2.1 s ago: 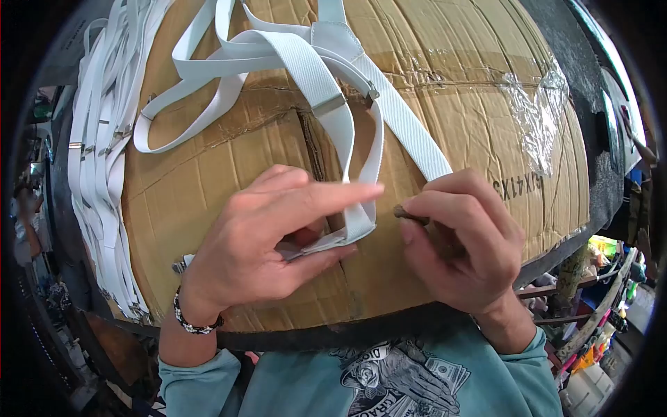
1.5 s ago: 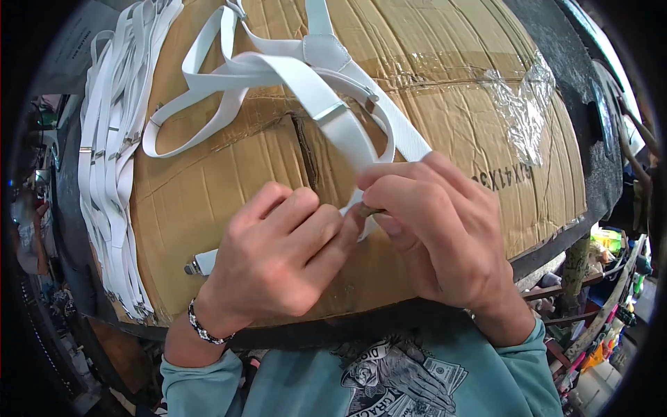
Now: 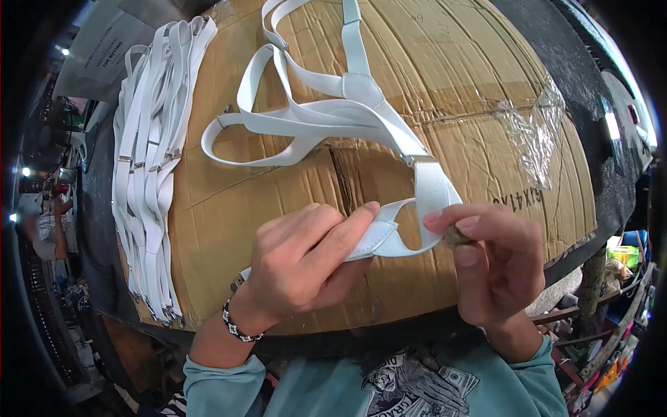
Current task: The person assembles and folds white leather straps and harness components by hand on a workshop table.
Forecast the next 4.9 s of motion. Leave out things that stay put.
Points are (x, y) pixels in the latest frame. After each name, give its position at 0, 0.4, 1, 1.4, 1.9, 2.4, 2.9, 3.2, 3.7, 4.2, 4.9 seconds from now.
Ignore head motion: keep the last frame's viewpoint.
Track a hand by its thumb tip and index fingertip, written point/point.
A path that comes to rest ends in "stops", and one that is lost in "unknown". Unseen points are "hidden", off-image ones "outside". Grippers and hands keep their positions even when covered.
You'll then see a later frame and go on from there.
white Y-shaped suspenders: (413, 151) (433, 168) (438, 169) (389, 163) (389, 167) (390, 160) (381, 158) (379, 162) (378, 169) (382, 177) (375, 173)
small brown rubbing tool: (456, 236) (453, 218) (454, 222) (412, 222) (409, 221) (471, 199) (434, 250) (421, 260) (398, 263) (415, 281) (407, 272)
left hand: (355, 253)/(370, 206) (363, 265)/(383, 225) (372, 268)/(390, 237) (386, 282)/(394, 265) (385, 283)/(411, 261) (376, 265)/(387, 249) (379, 266)/(383, 244) (380, 272)/(386, 251) (376, 269)/(381, 250) (380, 277)/(389, 259) (378, 274)/(386, 254)
right hand: (452, 240)/(465, 219) (449, 226)/(462, 205) (463, 235)/(465, 208) (422, 224)/(416, 210) (417, 230)/(411, 213) (473, 203)/(473, 172) (432, 262)/(443, 233) (419, 271)/(431, 243) (403, 271)/(404, 252) (414, 283)/(412, 272) (413, 276)/(412, 262)

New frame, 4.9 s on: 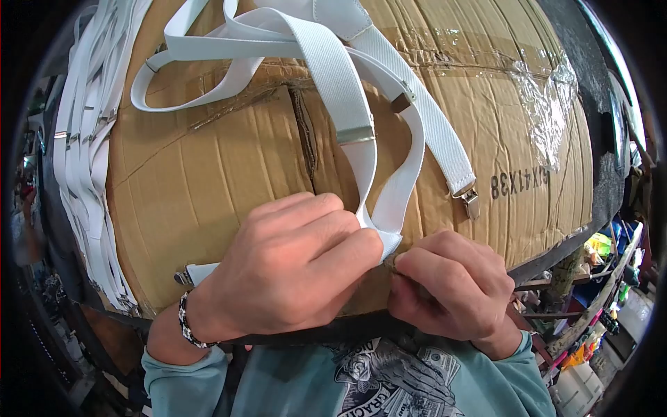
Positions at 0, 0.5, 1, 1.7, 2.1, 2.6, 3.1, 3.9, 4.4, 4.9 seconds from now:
white Y-shaped suspenders: (353, 123) (353, 124) (351, 124) (348, 121) (347, 121) (342, 115) (340, 120) (331, 112) stops
small brown rubbing tool: (394, 264) (424, 238) (400, 251) (421, 228) (396, 248) (407, 245) (367, 268) (384, 253) (367, 256) (353, 258)
left hand: (354, 261)/(366, 239) (345, 264)/(362, 244) (352, 261)/(364, 242) (352, 260)/(362, 244) (348, 262)/(363, 244) (350, 254)/(365, 239) (350, 259)/(366, 238) (346, 255)/(360, 232) (343, 250)/(360, 231) (330, 254)/(348, 231)
right hand: (400, 266)/(403, 254) (423, 240)/(431, 230) (407, 258)/(411, 239) (417, 235)/(421, 218) (400, 253)/(407, 238) (410, 249)/(420, 233) (380, 274)/(379, 265) (394, 252)/(396, 236) (380, 262)/(376, 250) (370, 262)/(365, 252)

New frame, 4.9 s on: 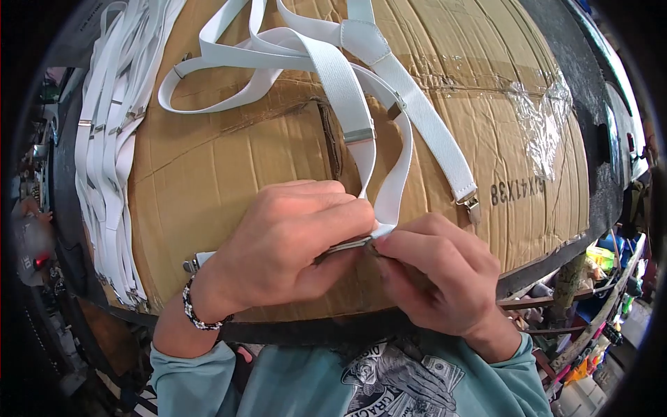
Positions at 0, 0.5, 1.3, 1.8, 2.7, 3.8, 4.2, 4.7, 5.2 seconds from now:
white Y-shaped suspenders: (356, 123) (356, 125) (355, 124) (364, 101) (374, 139) (390, 104) (377, 109) (389, 142) (451, 133)
small brown rubbing tool: (372, 248) (425, 223) (387, 241) (431, 221) (391, 286) (488, 173) (485, 162) (456, 256) (481, 209)
left hand: (348, 250)/(367, 227) (345, 250)/(368, 232) (346, 247)/(367, 230) (350, 251)/(370, 191) (336, 259)/(348, 235) (346, 266)/(355, 234) (349, 250)/(351, 235) (381, 278)/(390, 260) (339, 220)/(375, 191)
right hand: (386, 255)/(384, 240) (430, 234)/(434, 221) (400, 257)/(400, 236) (435, 231)/(443, 217) (409, 285)/(408, 271) (488, 181)/(490, 157) (486, 168)/(487, 148) (454, 246)/(463, 207) (476, 227)/(489, 196)

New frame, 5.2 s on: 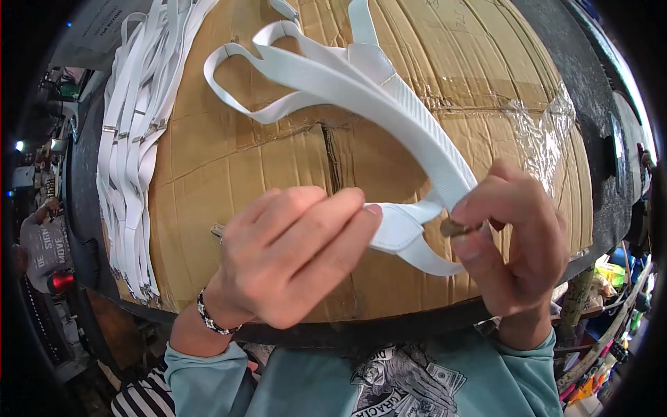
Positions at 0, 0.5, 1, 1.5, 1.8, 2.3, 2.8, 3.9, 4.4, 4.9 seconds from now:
white Y-shaped suspenders: (432, 156) (387, 132) (399, 115) (384, 123) (372, 122) (379, 121) (367, 113) (332, 170) (305, 178) (320, 172)
small brown rubbing tool: (456, 226) (416, 265) (410, 274) (392, 257) (402, 252) hidden hidden hidden hidden hidden
left hand: (335, 233)/(364, 208) (320, 212)/(337, 195) (316, 209)/(334, 191) (344, 231)/(358, 209) (340, 236)/(345, 211) (349, 246)/(363, 221) (352, 216)/(337, 163) (362, 261)/(353, 262) (359, 268)/(361, 274) (315, 190)/(332, 234)
right hand: (451, 242)/(464, 215) (416, 265)/(431, 251) (413, 279)/(422, 256) (397, 258)/(404, 239) (395, 257)/(407, 234) (495, 230)/(478, 209) (392, 235)/(405, 216) (407, 231)/(394, 202) (396, 247)/(375, 220) (397, 243)/(389, 210)

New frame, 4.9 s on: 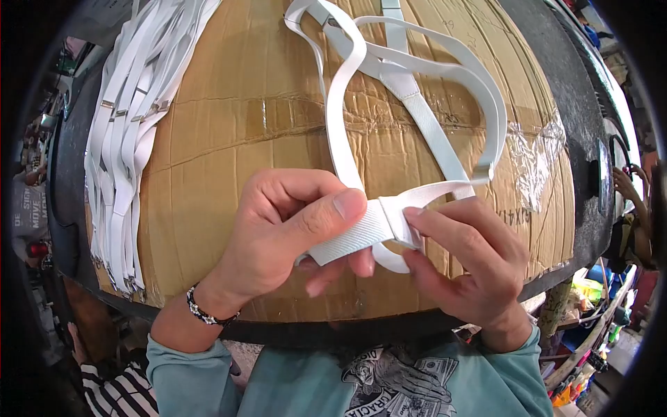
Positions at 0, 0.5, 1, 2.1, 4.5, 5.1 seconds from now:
white Y-shaped suspenders: (347, 172) (369, 183) (372, 174) (391, 203) hidden hidden
left hand: (349, 188)/(355, 233) (352, 201)/(333, 237) (361, 218)/(373, 229) (357, 240)/(355, 273) unknown
right hand: (408, 245)/(411, 213) (434, 259)/(430, 232) (442, 264)/(454, 225) (420, 297)/(460, 259) (422, 276)/(421, 237) (313, 49)/outside

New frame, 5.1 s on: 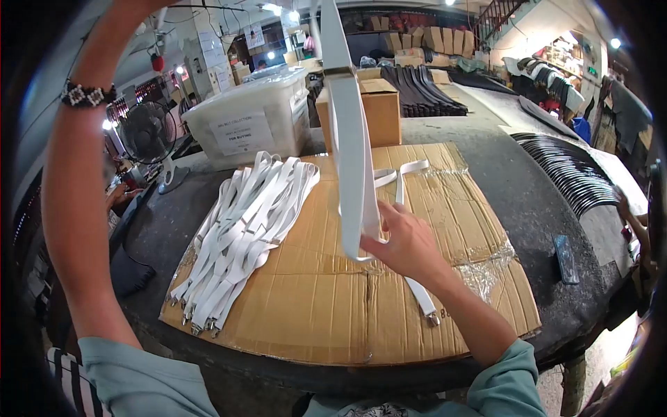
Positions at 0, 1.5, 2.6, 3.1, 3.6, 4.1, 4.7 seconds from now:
white Y-shaped suspenders: (352, 136) (398, 226) (436, 125) (484, 169) (510, 198) (472, 170) (413, 134)
left hand: outside (297, 300)/(289, 288) (438, 213)/(453, 207) unknown
right hand: (359, 238)/(375, 205) (506, 161)/(507, 152) unknown

